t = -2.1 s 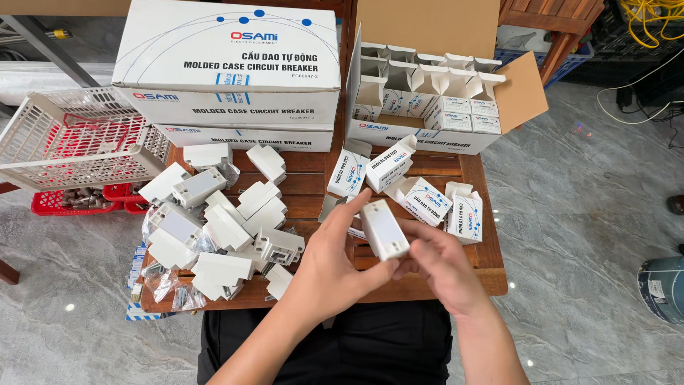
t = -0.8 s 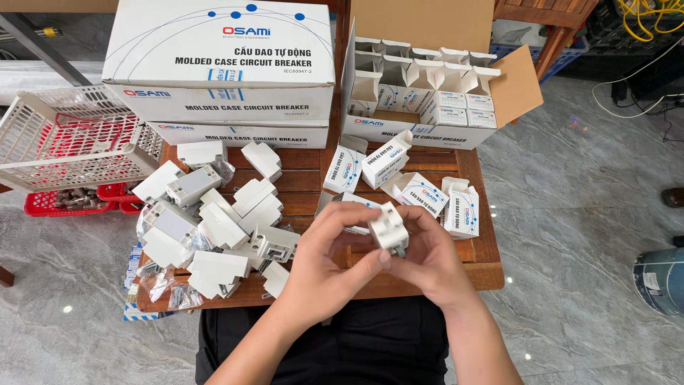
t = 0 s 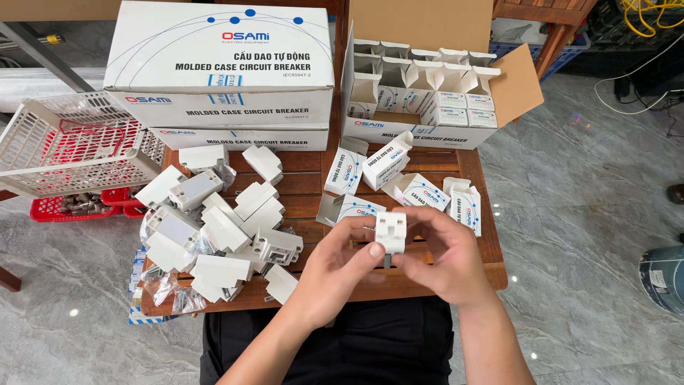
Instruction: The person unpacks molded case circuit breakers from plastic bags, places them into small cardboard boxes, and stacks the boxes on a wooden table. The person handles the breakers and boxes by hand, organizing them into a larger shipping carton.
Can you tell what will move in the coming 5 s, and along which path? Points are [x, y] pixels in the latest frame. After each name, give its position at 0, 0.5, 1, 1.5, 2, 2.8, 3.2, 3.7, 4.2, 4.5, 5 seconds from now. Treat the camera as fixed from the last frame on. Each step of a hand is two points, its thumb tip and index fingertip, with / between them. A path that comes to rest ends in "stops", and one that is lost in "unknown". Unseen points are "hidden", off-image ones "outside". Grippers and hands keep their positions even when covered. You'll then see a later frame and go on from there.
white circuit breaker: [390, 234] [391, 239] [378, 229] [368, 214] [367, 203] [354, 223] [361, 231] [369, 246] [402, 255] [463, 234] [497, 168]
small white OSAMI cardboard box: [464, 206] [464, 206] [464, 206] [464, 206] [464, 206] [464, 206] [464, 206] [464, 206] [464, 206] [464, 206] [464, 189]
left hand: [378, 248]/[385, 227] [393, 273]/[383, 221] [367, 231]/[368, 210] [369, 218]/[361, 191] [365, 204]/[358, 178] [341, 217]/[361, 188] [340, 201]/[359, 205] [346, 211]/[367, 213] [382, 213]/[402, 217] [424, 198]/[440, 224] [488, 229]/[457, 195]
right hand: [391, 258]/[395, 214] [417, 265]/[395, 213] [389, 250]/[393, 203] [380, 236]/[382, 200] [371, 230]/[381, 177] [357, 242]/[365, 201] [349, 251]/[351, 239] [369, 235]/[374, 219] [417, 265]/[401, 214] [468, 249]/[473, 217] [508, 165]/[495, 165]

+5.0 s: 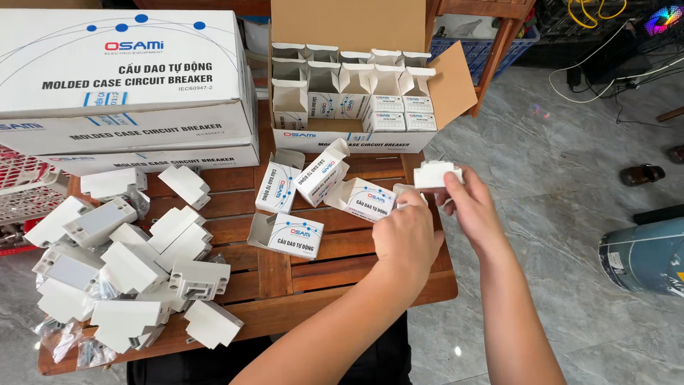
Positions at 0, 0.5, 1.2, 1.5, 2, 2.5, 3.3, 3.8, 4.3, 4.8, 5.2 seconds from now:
white circuit breaker: [437, 176] [444, 203] [399, 257] [388, 256] [385, 263] [384, 260] [384, 260] [384, 260] [384, 260] [384, 260] hidden
small white OSAMI cardboard box: [409, 199] [410, 239] [390, 251] [381, 249] [376, 259] [375, 256] stops
small clear plastic bag of screws: [138, 200] [138, 200] [138, 200] [138, 200] [138, 200] [197, 231] [307, 290] [320, 290] [323, 303] [321, 297] [383, 257]
left hand: [437, 239]/[402, 206] [416, 264]/[412, 221] [390, 270]/[368, 246] [385, 267]/[361, 247] [382, 302]/[360, 232] [138, 208]/[151, 208] [284, 299]/[276, 302] [303, 324]/[308, 308] [305, 325]/[310, 313] [310, 312]/[317, 297] [362, 270]/[359, 256]
right hand: [448, 172]/[439, 172] [456, 195]/[438, 195] [401, 277]/[414, 248] [391, 276]/[397, 256] [390, 278]/[391, 257] [399, 269]/[404, 261] [305, 309]/[303, 298] [313, 294]/[313, 301] [317, 304]/[313, 302] [323, 304]/[321, 293] [394, 270]/[390, 259]

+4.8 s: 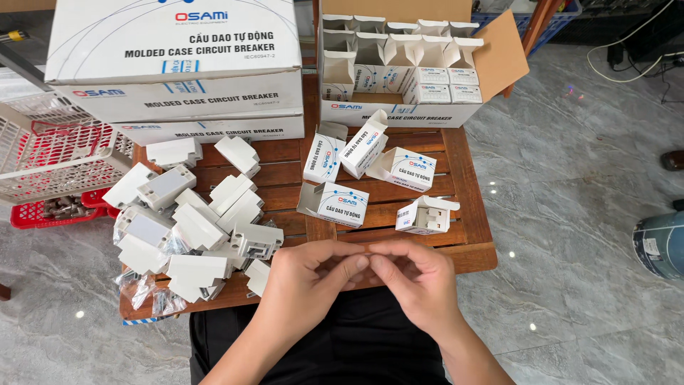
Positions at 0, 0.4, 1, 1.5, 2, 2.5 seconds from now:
small clear plastic bag of screws: [367, 257] [428, 220] hidden hidden hidden hidden
left hand: [364, 264]/[369, 253] [411, 229]/[406, 217] [412, 231]/[416, 213] [414, 232]/[417, 197] [414, 224]/[425, 218] [409, 226]/[419, 219]
right hand: [373, 260]/[370, 250] [440, 231]/[436, 221] [440, 221]/[427, 219] [440, 225]/[441, 207] [436, 229]/[431, 220] [428, 229]/[431, 220]

